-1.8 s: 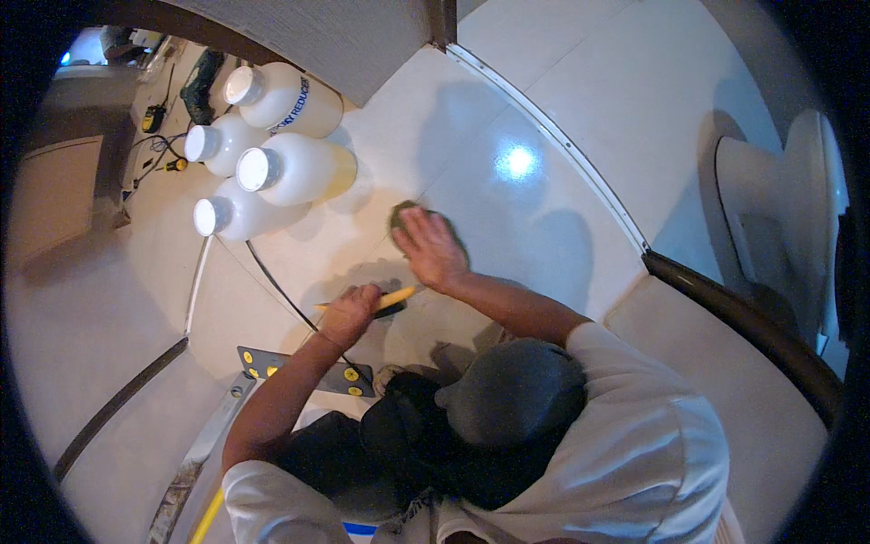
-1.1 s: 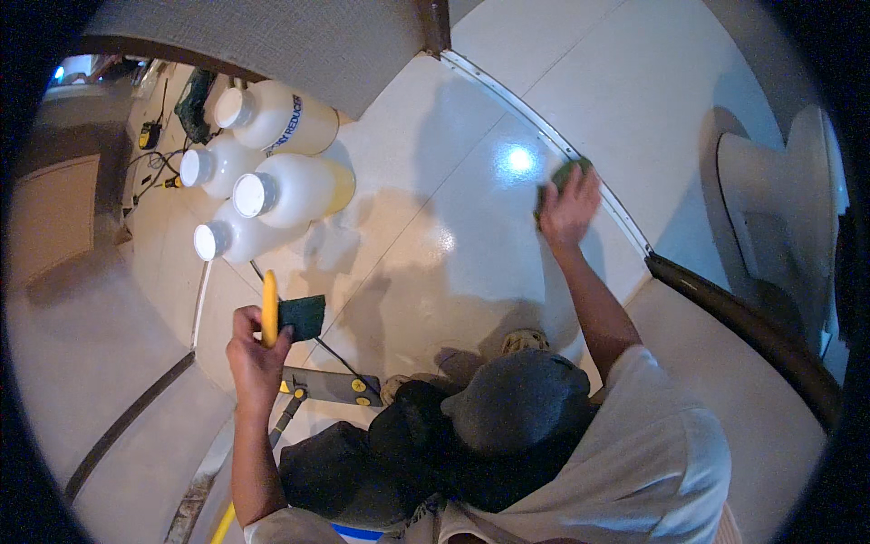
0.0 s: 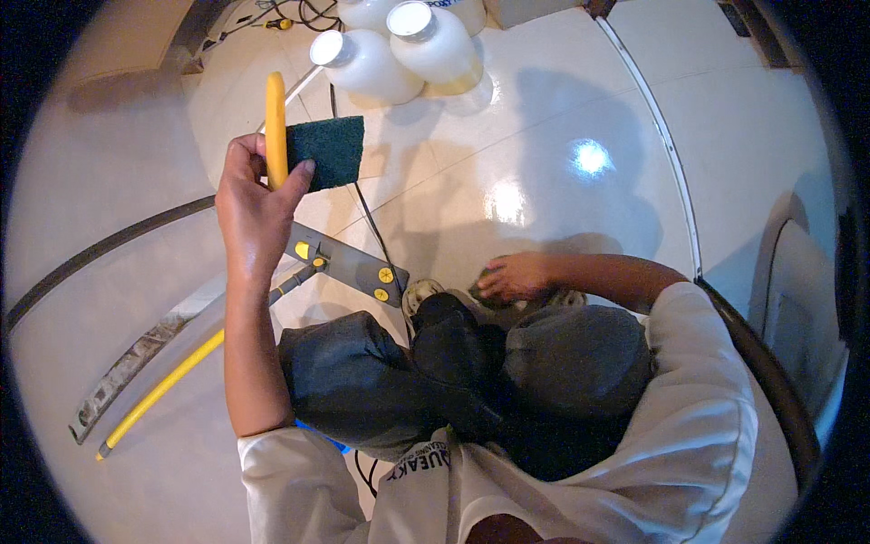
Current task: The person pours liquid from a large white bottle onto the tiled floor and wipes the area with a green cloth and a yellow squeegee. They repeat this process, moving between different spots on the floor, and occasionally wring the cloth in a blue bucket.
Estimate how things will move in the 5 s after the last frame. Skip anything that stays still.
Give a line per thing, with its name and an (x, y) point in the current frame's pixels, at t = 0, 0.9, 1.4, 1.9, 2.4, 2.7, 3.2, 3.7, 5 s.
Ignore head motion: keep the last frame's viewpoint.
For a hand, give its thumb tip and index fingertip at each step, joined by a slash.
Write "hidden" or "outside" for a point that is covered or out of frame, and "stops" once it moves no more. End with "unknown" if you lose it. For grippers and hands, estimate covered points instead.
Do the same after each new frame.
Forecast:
olive green cloth: (489, 290) (606, 230) (649, 325) (654, 352) (614, 307) (637, 285) (529, 281) (580, 192) (642, 169)
yellow plastic scraper: (276, 132) (496, 193) (488, 175) (482, 126) stops
dark green scouring pad: (324, 152) (469, 204) (478, 202) (476, 154) stops
left hand: (303, 163)/(278, 149) (469, 206)/(493, 182) (465, 196)/(492, 195) (594, 144)/(606, 104) (540, 229)/(558, 192) (486, 237)/(505, 194) (391, 214)/(379, 156) (319, 241)/(314, 193) (367, 195)/(361, 156)
right hand: (510, 301)/(494, 299) (619, 244)/(614, 220) (658, 335)/(668, 312) (668, 360)/(683, 344) (602, 300)/(631, 299) (629, 269)/(658, 279) (507, 302)/(508, 273) (552, 208)/(554, 180) (622, 151)/(650, 144)

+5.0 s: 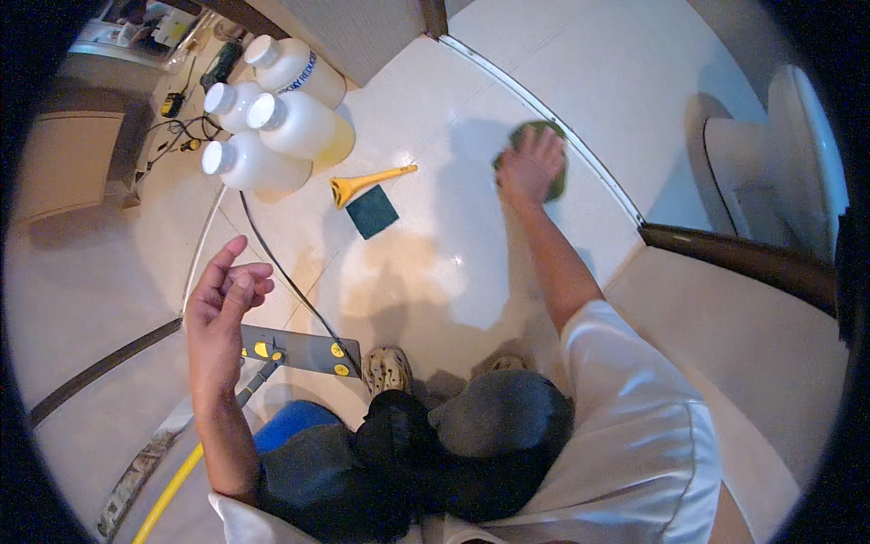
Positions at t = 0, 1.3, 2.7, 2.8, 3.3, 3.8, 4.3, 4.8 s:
olive green cloth: (536, 156) (217, 435) hidden hidden (272, 481) (265, 480) (269, 484) hidden
left hand: (248, 268)/(245, 240) (223, 489)/(203, 461) (270, 428)/(275, 433) (266, 423)/(272, 427) (255, 475)/(262, 466) (255, 485)/(257, 466) (249, 485)/(249, 481) (246, 479)/(252, 461)
right hand: (509, 149)/(533, 129) (193, 429)/(196, 424) (218, 444)/(225, 445) (222, 449)/(231, 452) (239, 472)/(255, 459) (234, 466)/(246, 467) (242, 468)/(264, 464) (254, 495)/(249, 488)

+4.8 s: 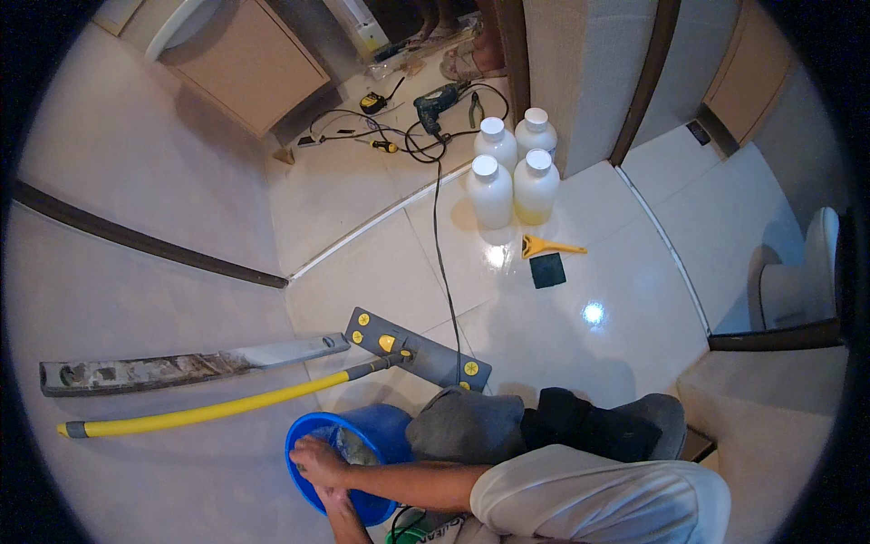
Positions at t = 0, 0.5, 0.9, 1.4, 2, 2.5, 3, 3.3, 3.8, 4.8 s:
olive green cloth: hidden hidden hidden hidden hidden hidden (562, 257) (696, 317) (667, 258) (634, 261)
left hand: (298, 455)/(314, 441) (308, 444)/(331, 442) (354, 450)/(366, 446) (353, 465)/(367, 454) (358, 457)/(360, 453) (279, 404)/(298, 396) (566, 299)/(554, 261) (600, 313)/(600, 269) (528, 328)/(507, 281) (533, 327)/(516, 292)
right hand: (302, 474)/(301, 465) (303, 509)/(306, 498) (324, 507)/(331, 500) (330, 507)/(331, 502) (314, 498)/(315, 489) (266, 408)/(271, 400) (563, 227)/(550, 233) (696, 309)/(703, 304) (650, 266)/(671, 260) (622, 280)/(634, 263)

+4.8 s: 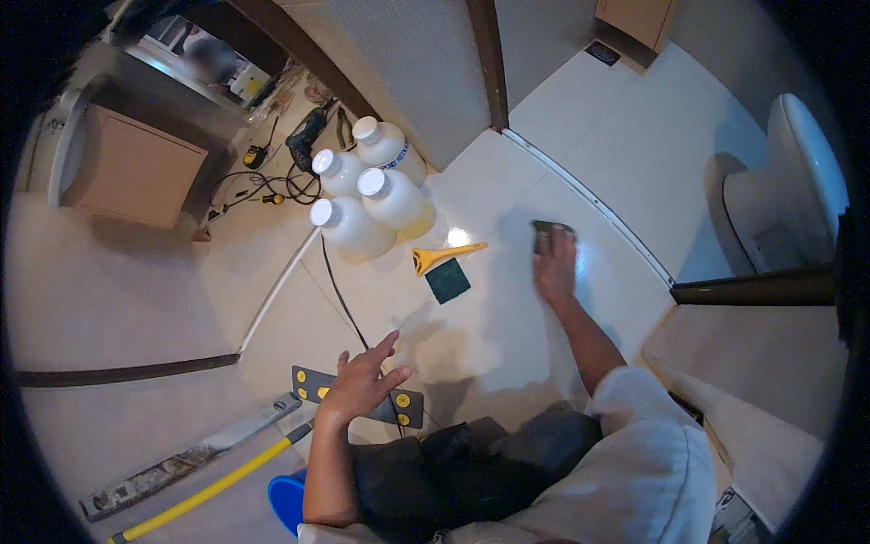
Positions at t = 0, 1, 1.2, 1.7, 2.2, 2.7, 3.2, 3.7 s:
olive green cloth: (551, 234) (585, 246) (568, 276) (435, 329) (414, 354) (432, 318) (435, 293) (497, 236)
yellow plastic scraper: (446, 254) (446, 254) (446, 254) (446, 254) (433, 262) (520, 229) (603, 239) (572, 301)
left hand: (412, 371)/(393, 334) (413, 382)/(400, 337) (435, 386)/(423, 342) (438, 317)/(436, 303) (417, 329)/(404, 314) (435, 303)/(426, 297) (412, 244)/(425, 257) (490, 244)/(469, 235)
right hand: (543, 259)/(551, 235) (574, 263)/(582, 244) (563, 283)/(570, 272) (461, 315)/(455, 290) (458, 265)/(442, 249) (533, 249)/(533, 235) (594, 259)/(606, 259) (604, 250)/(610, 235)

